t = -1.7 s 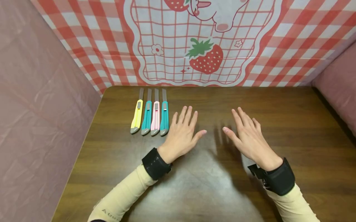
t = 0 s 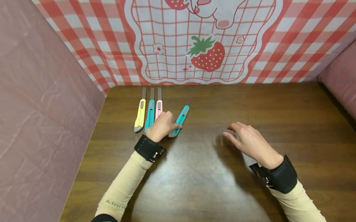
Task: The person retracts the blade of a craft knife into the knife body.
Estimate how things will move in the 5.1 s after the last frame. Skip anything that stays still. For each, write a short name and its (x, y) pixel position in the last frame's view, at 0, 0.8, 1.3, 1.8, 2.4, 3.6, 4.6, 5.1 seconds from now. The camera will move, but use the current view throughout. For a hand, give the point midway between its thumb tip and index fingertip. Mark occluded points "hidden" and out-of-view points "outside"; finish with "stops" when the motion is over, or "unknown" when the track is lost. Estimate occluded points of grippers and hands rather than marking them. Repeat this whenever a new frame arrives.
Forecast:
teal craft knife: (181, 118) (204, 110) (212, 113) (219, 115) stops
left hand: (180, 127) (200, 125) (207, 129) (213, 132) (218, 138) (218, 141) (217, 136) (218, 137)
right hand: (228, 132) (224, 117) (220, 106) (224, 108) (224, 108) (222, 112) stops

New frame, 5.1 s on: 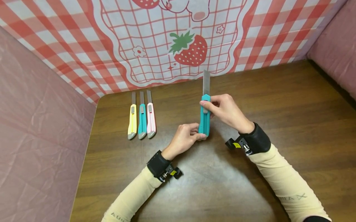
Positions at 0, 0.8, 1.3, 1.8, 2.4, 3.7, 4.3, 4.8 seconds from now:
teal craft knife: (205, 111) (204, 110) (205, 110) (204, 111) (204, 109) (204, 107) (204, 106) (203, 104)
left hand: (209, 133) (207, 131) (208, 130) (208, 131) (208, 129) (207, 127) stops

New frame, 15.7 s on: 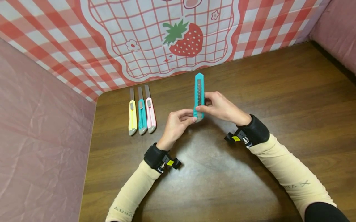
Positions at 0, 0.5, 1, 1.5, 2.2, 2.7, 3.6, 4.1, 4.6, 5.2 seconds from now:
teal craft knife: (199, 97) (197, 95) (208, 92) (225, 91) stops
pink craft knife: (150, 112) (150, 112) (150, 112) (150, 112) (150, 112) (150, 112) (150, 112) (150, 110) (153, 109) (161, 104)
left hand: (200, 116) (200, 116) (200, 117) (200, 116) (201, 117) (200, 117) (155, 111) (155, 117) (157, 117) (163, 111)
right hand: (200, 107) (202, 104) (217, 101) (233, 97) (236, 98) (236, 98) (237, 95) (237, 95) (237, 94) (239, 89)

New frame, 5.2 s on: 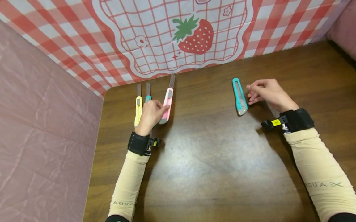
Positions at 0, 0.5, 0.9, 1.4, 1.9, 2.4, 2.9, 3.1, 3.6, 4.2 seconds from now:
pink craft knife: (168, 102) (190, 95) (213, 106) (219, 109) (226, 104) (226, 106) (226, 107) (226, 107) (226, 108) (225, 110)
left hand: (170, 108) (192, 109) (210, 120) (216, 127) (220, 133) (221, 134) stops
right hand: (249, 89) (230, 97) (220, 100) (221, 104) (229, 96) (228, 98) (227, 100) (227, 100) (227, 100) (226, 103)

